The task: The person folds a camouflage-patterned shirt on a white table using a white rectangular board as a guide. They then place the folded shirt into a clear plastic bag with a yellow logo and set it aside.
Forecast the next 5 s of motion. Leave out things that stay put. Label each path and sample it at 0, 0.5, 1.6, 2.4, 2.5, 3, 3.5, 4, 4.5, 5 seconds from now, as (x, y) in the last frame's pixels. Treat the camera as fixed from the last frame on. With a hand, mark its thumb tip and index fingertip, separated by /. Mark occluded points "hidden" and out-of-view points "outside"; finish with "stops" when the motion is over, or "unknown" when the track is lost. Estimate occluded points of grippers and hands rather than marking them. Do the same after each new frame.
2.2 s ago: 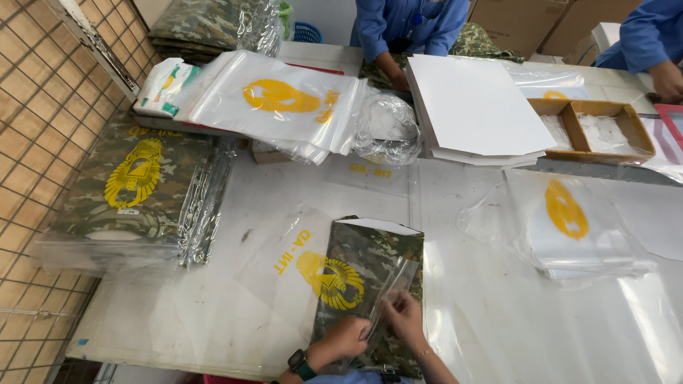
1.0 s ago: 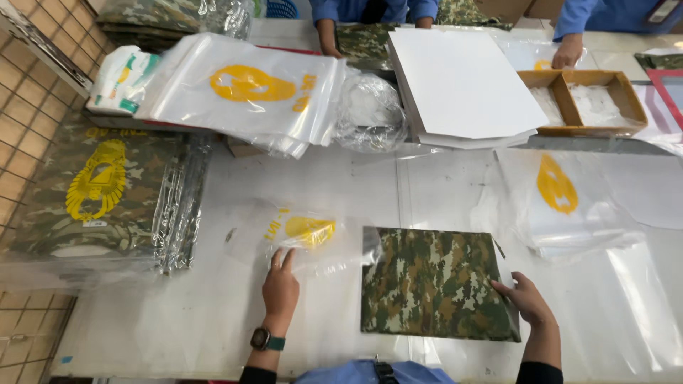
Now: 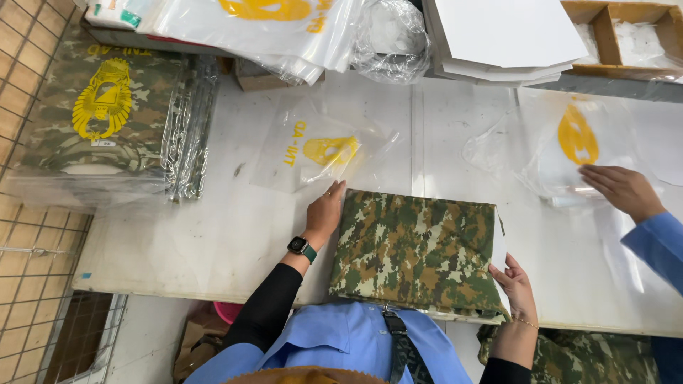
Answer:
folded camouflage shirt: (418, 254) (404, 227) (400, 207) (374, 223) (374, 223) (370, 223) (403, 168) (404, 239) (375, 213) (378, 217)
clear plastic bag with yellow logo: (323, 151) (320, 152) (311, 162) (377, 140) (376, 146) (370, 214) (403, 165) (404, 225) (375, 209) (377, 211)
left hand: (336, 208)/(345, 189) (320, 222)/(324, 216) (345, 229)/(348, 231) (326, 198)/(330, 198) (325, 220)/(329, 219) (315, 306)/(315, 309) (323, 169)/(326, 175) (327, 143)/(334, 149) (371, 230)/(377, 209) (369, 232)/(378, 211)
right hand: (493, 275)/(507, 260) (451, 263)/(465, 249) (347, 233)/(343, 222) (427, 211)/(421, 201) (428, 231)/(421, 218) (421, 314)/(416, 299) (498, 196)/(491, 187) (543, 154)/(542, 154) (392, 214)/(397, 194) (412, 221)/(422, 212)

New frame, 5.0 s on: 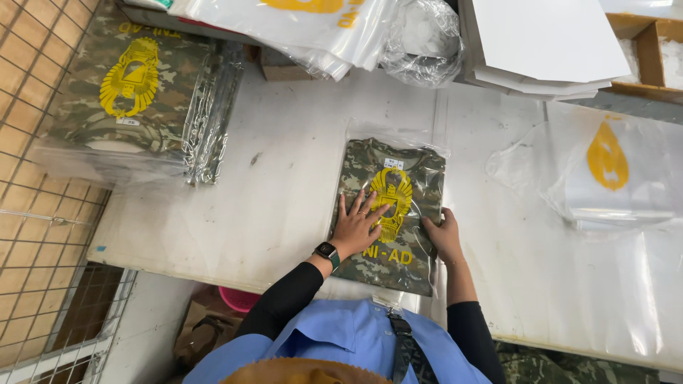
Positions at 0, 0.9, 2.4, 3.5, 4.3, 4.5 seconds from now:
folded camouflage shirt: (390, 215) (296, 190) (229, 235) (165, 301) (167, 101) (134, 94)
clear plastic bag with yellow logo: (390, 210) (304, 182) (238, 231) (177, 300) (171, 111) (140, 105)
left hand: (379, 230)/(390, 210) (290, 273)/(290, 253) (271, 266)/(268, 251) outside (4, 173)/outside (42, 91)/(50, 61)
right hand: (424, 223)/(435, 215) (340, 210)/(349, 198) (350, 224)/(351, 222) (251, 257)/(243, 240) (217, 121)/(226, 108) (209, 115)/(220, 99)

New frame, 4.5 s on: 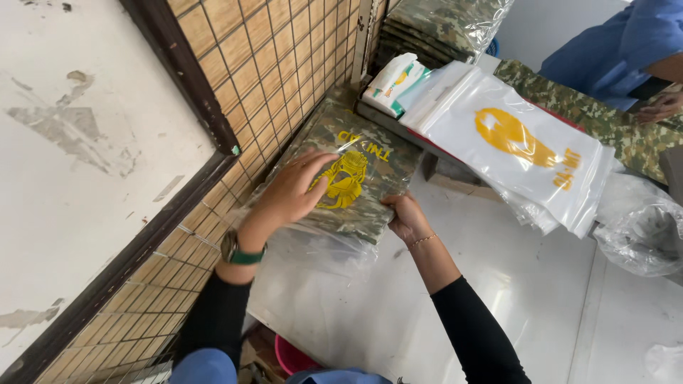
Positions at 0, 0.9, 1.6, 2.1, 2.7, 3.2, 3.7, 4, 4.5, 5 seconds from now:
clear plastic bag with yellow logo: (336, 183) (337, 176) (332, 167) stops
left hand: (323, 187)/(334, 162) (367, 142)/(359, 120) (310, 225)/(296, 198) (314, 226)/(295, 200) (296, 235)/(274, 236) (304, 215)/(284, 221) (289, 236)/(274, 236) (285, 232)/(262, 230) (280, 210)/(260, 214) (288, 217)/(279, 229)
right hand: (383, 206)/(391, 191) (393, 171)/(400, 156) (377, 191)/(395, 181) (398, 202)/(409, 188) (395, 211)/(399, 203) (385, 195)/(396, 192) (407, 218)/(409, 210) (396, 219)/(399, 210) (381, 208)/(386, 210) (389, 207)/(390, 212)

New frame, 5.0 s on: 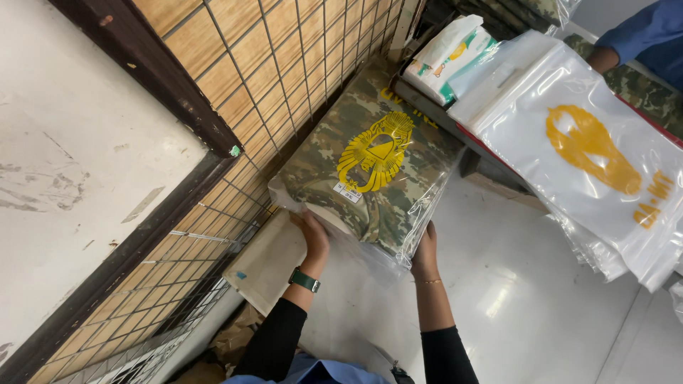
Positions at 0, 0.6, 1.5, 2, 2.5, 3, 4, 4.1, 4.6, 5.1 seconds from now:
left hand: (300, 210)/(289, 217) (286, 198)/(278, 198) (400, 346)/(422, 354) outside outside outside outside outside outside outside
right hand: (419, 215)/(417, 216) (433, 228)/(438, 217) (434, 377)/(423, 370) outside outside outside outside outside outside unknown

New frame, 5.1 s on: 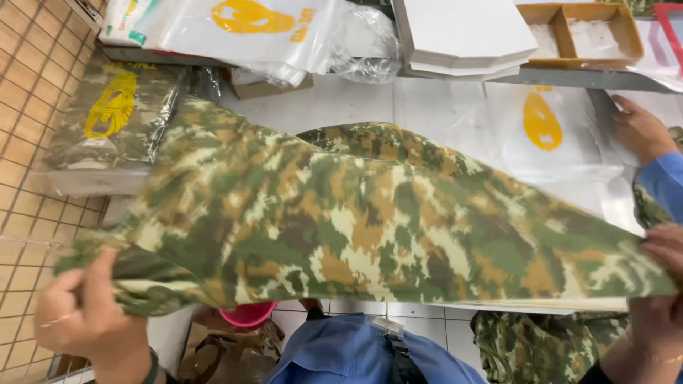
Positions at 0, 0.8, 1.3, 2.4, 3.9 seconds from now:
camouflage shirt: (347, 219) (353, 203) (358, 195) (371, 175) (360, 193)
left hand: (112, 250)/(113, 259) (298, 262)/(287, 242) (304, 198)/(306, 188) (335, 130)/(338, 117) (242, 240)/(242, 225)

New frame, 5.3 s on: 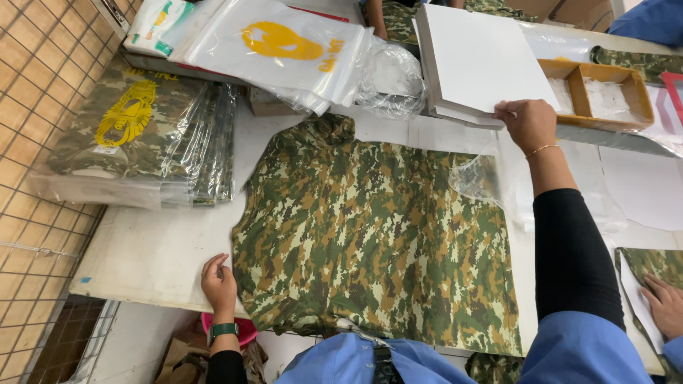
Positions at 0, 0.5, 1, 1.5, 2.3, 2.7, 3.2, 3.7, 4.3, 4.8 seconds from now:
white rectangular board: (486, 59) (485, 59) (486, 59) (485, 58) (550, 25) (393, 196) (324, 227) (292, 225) (301, 223) (305, 220)
left hand: (223, 274)/(229, 261) (223, 272)/(231, 263) (224, 272)/(233, 263) (228, 273)/(235, 261) (236, 263)/(238, 249) (371, 275)/(367, 242) (274, 241)/(263, 234) (238, 263)/(218, 253) (244, 263)/(232, 259) (241, 263)/(238, 261)
right hand: (501, 117)/(499, 114) (478, 119)/(501, 117) (478, 110)/(497, 108) (458, 108)/(443, 97) (554, 81)/(542, 74) (346, 240)/(350, 225) (388, 261)/(392, 257) (359, 266)/(370, 255) (364, 266)/(375, 253) (371, 265)/(378, 252)

